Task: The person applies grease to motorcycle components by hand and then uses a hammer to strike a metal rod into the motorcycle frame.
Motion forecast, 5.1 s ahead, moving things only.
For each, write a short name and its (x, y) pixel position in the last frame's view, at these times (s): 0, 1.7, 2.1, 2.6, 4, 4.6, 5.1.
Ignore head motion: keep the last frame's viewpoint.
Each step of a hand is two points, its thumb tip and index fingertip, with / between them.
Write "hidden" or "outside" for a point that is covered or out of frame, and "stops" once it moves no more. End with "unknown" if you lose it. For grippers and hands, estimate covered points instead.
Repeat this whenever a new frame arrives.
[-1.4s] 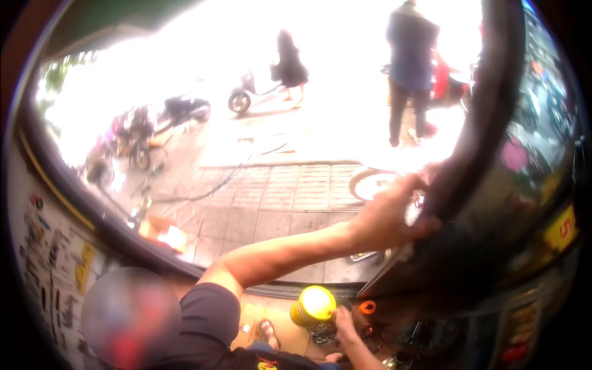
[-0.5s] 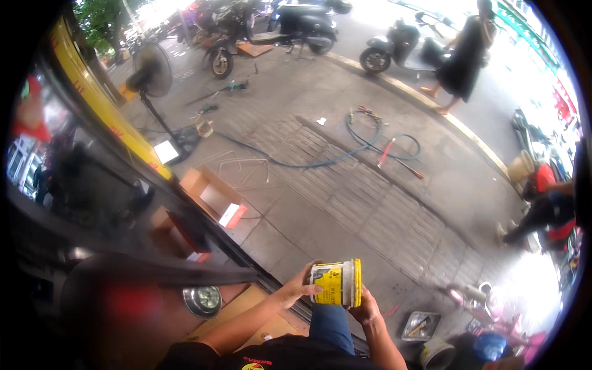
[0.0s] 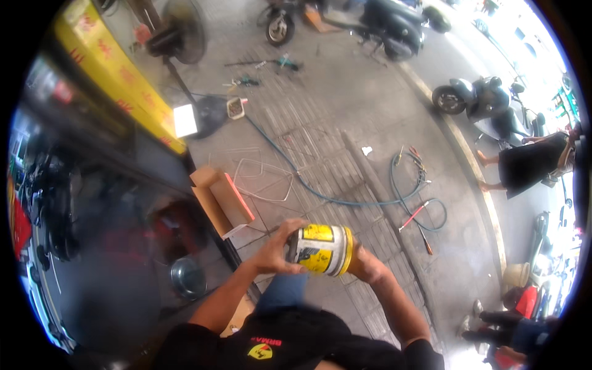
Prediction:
yellow tub of red grease: (319, 250) (280, 24) (297, 1) outside outside outside outside
round yellow lid: (348, 251) (327, 86) (325, 78) stops
left hand: (304, 271)/(307, 224) (272, 21)/(279, 25) outside/(290, 0) outside outside outside outside
right hand: (364, 248)/(331, 235) (332, 54)/(330, 62) (330, 11)/(329, 14) outside outside outside outside

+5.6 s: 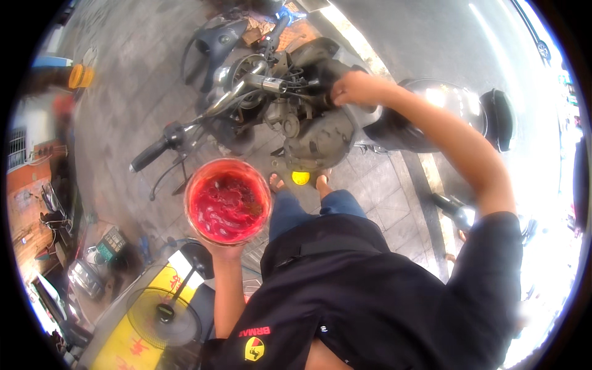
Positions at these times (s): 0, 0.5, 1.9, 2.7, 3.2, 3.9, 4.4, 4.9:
yellow tub of red grease: (228, 203) (232, 221) (247, 182) (221, 188) (217, 176) (242, 210) (247, 209) (221, 187)
dark metal bearing ring: hidden hidden (287, 168) (256, 183) (339, 185) hidden hidden hidden
left hand: (222, 219)/(204, 190) (224, 244)/(214, 216) (195, 188)/(223, 167) (172, 186)/(197, 175) (169, 176)/(196, 159) (236, 204)/(241, 188) (218, 214)/(231, 187) (158, 181)/(199, 159)
right hand: (339, 101)/(336, 98) (340, 108)/(334, 100) (301, 170)/(302, 165) (265, 197)/(269, 190) (344, 196)/(345, 190) (331, 135)/(334, 135) (362, 159)/(361, 149) (288, 229)/(253, 194)

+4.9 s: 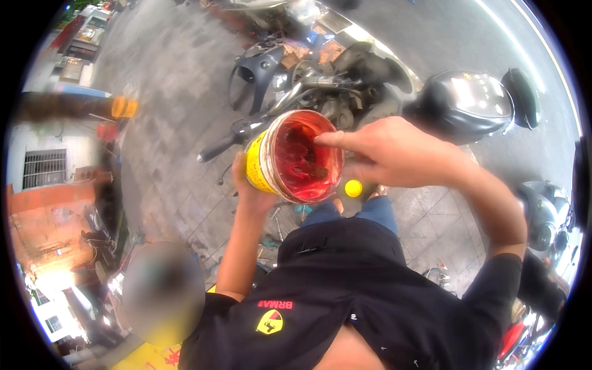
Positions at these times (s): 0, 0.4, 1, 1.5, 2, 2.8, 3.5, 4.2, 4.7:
yellow tub of red grease: (294, 157) (278, 178) (304, 182) (282, 125) (282, 142) (291, 142) (288, 147) (289, 149) (292, 157)
left hand: (236, 152)/(275, 133) (231, 175)/(270, 154) (256, 180)/(284, 164) (232, 123)/(262, 111) (232, 131)/(261, 122) (243, 131)/(272, 126) (241, 139)/(270, 133) (247, 142)/(273, 134) (247, 148)/(275, 140)
right hand: (361, 167)/(330, 139) (317, 204)/(303, 189) (355, 194)/(338, 191) (372, 103)/(376, 99) (370, 97)/(380, 94) (376, 107)/(387, 94) (381, 110)/(391, 101) (389, 117)/(396, 109) (375, 113)/(386, 105)

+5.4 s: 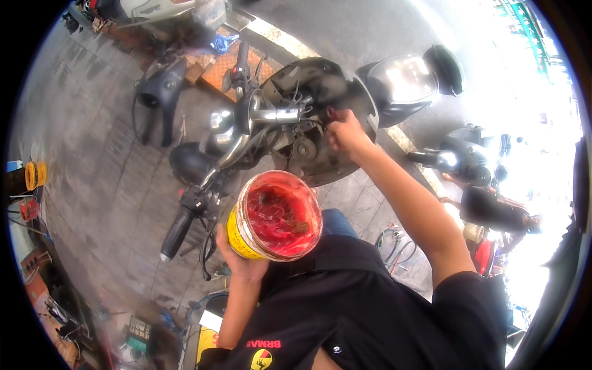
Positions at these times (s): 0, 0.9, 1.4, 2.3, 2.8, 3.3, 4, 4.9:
yellow tub of red grease: (275, 216) (267, 217) (268, 219) (285, 233) (342, 219) (318, 248) (255, 253) (246, 199)
left hand: (217, 223)/(246, 201) (205, 219)/(241, 198) (208, 218)/(241, 200) (241, 235)/(264, 217) (320, 222)/(330, 214) (293, 264)/(306, 250) (234, 255)/(249, 244) (224, 195)/(236, 190)
right hand: (331, 126)/(335, 113) (321, 121)/(326, 108) (323, 128)/(328, 116) (356, 162)/(337, 144) (389, 207)/(378, 208) (363, 208)/(347, 215) (277, 234)/(270, 231) (275, 201)/(268, 195)

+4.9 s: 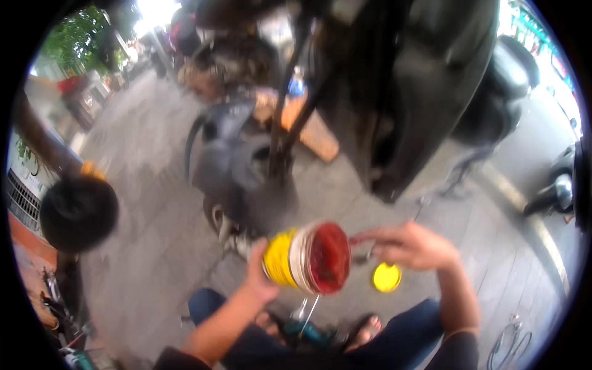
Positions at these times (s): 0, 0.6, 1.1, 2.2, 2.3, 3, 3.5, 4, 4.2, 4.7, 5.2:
yellow tub of red grease: (307, 258) (294, 242) (303, 248) (343, 270) (344, 270) (342, 264) stops
left hand: (264, 239)/(291, 237) (234, 223)/(262, 220) (252, 232)/(278, 228) (325, 259)/(339, 263) (327, 259)/(341, 263) (262, 198)/(260, 185) (276, 148)/(271, 129) (279, 143)/(268, 109) (286, 136)/(272, 102) (288, 132)/(275, 95) (286, 132)/(280, 107)
right hand: (373, 256)/(356, 241) (336, 248)/(322, 238) (304, 266)/(300, 263) (359, 229)/(353, 227) (362, 228)/(356, 228) (351, 234)/(347, 233) (343, 236)/(342, 230) (341, 238)/(338, 231) (341, 238)/(338, 231) (329, 163)/(312, 171) (320, 125)/(302, 137)

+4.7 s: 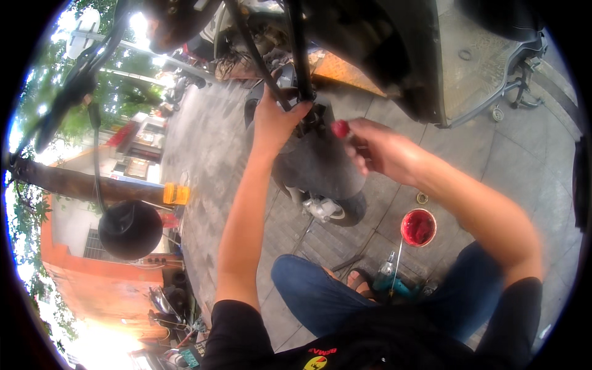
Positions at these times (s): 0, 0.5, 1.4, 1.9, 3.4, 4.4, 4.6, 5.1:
left hand: (308, 105)/(281, 75) (305, 106)/(290, 84) (303, 111)/(277, 80) (299, 114)/(272, 82) (299, 111)/(269, 81) (303, 109)/(280, 85) (304, 110)/(285, 89) (297, 111)/(273, 83)
right hand: (356, 123)/(344, 137) (340, 84)/(327, 103) (345, 95)/(331, 111) (333, 123)/(329, 113) (338, 113)/(334, 126) (333, 129)/(329, 98) (333, 131)/(331, 101) (340, 124)/(334, 126)

